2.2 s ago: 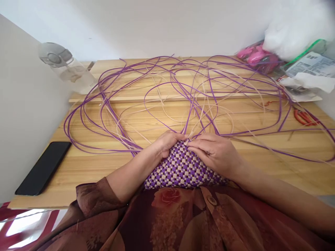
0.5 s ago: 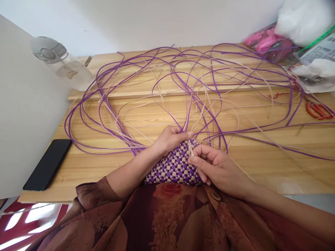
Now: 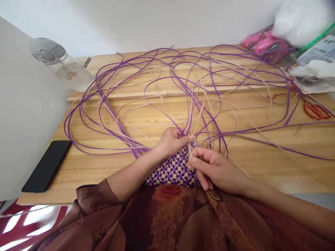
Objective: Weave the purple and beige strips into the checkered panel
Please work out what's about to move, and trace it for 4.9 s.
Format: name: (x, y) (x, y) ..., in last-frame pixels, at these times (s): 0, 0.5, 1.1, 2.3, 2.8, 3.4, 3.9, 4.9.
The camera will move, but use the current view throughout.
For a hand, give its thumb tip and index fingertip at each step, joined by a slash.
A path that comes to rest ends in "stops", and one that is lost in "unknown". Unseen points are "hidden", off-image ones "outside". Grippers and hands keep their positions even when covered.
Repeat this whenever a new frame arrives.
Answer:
purple and beige checkered woven panel: (178, 169) (185, 165) stops
beige weaving strip: (190, 153) (191, 149) (204, 123) (193, 130) (190, 130) (188, 111) (208, 119) (194, 158)
left hand: (195, 136)/(188, 145) (196, 137)/(196, 137) (194, 133)/(189, 141) (197, 140)/(192, 139) (199, 141)/(194, 139) (195, 140)/(195, 139) (194, 138)/(191, 139) (197, 141)/(194, 137)
right hand: (187, 156)/(192, 166) (192, 131)/(195, 138) (205, 113)/(205, 119) (197, 127)/(191, 129) (187, 128)/(189, 132) (184, 121)/(182, 117) (198, 132)/(204, 134) (192, 132)/(198, 138)

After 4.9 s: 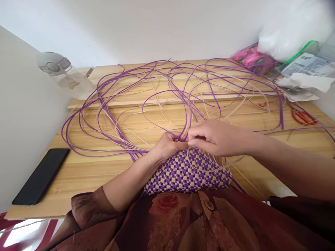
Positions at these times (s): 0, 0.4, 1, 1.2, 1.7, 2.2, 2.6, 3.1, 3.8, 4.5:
beige weaving strip: (194, 164) (197, 170) (191, 168) (189, 166) (187, 159) (196, 149) (187, 157) (190, 166) (198, 148) (191, 139)
right hand: (191, 138)/(196, 144) (202, 131)/(207, 133) (197, 144)/(198, 146) (194, 141)/(195, 147) (199, 145)/(201, 151) (200, 151)/(206, 156) (184, 181)/(190, 161) (212, 166)/(214, 143) (203, 159)/(204, 165) (191, 139)/(194, 144)

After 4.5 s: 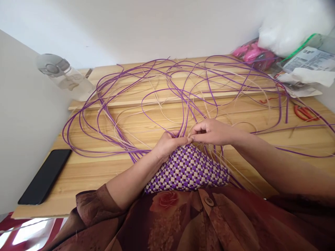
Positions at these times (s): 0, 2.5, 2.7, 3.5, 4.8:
beige weaving strip: (191, 137) (193, 138) (190, 136) (176, 130) (187, 149)
left hand: (195, 140)/(189, 141) (192, 142)/(188, 141) (193, 142)/(190, 139) (190, 137)/(189, 135) (190, 135)/(183, 144)

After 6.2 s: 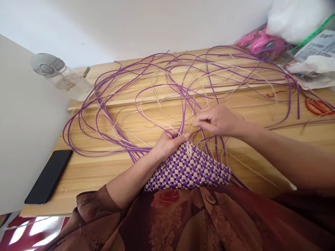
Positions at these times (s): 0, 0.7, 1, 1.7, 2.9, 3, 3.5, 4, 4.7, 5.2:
purple weaving strip: hidden hidden hidden (185, 125) (190, 128) (191, 131) (186, 127) (186, 126) (186, 124) (201, 146)
left hand: (191, 135)/(185, 145) (181, 148)/(182, 146) (182, 148)/(180, 146) (184, 148)/(186, 144) (186, 143)/(185, 143) (185, 143)/(185, 143) (187, 139)/(186, 142) (185, 139)/(182, 143) (186, 142)/(184, 141) (186, 142)/(187, 142)
right hand: (197, 122)/(199, 125) (181, 135)/(180, 132) (176, 134)/(177, 132) (183, 122)/(188, 122) (195, 131)/(190, 130) (195, 133)/(190, 130) (190, 137)/(183, 141) unknown

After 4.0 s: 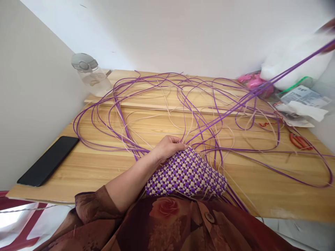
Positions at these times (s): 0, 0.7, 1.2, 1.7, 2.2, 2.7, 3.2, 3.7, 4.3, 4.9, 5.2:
purple weaving strip: (192, 136) (192, 134) (205, 155) (185, 158) (183, 161) stops

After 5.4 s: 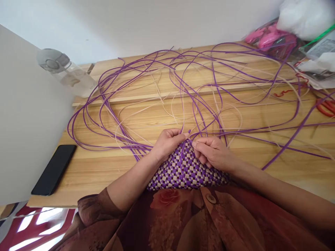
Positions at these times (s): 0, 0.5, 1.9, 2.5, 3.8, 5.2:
purple weaving strip: (183, 156) (199, 143) (203, 133) (197, 119) (192, 111) (182, 134)
right hand: (192, 144)/(198, 157) (197, 150)/(196, 145) (220, 136)/(211, 131) (188, 135)/(190, 134) (204, 53)/(203, 83) (180, 147)/(178, 142)

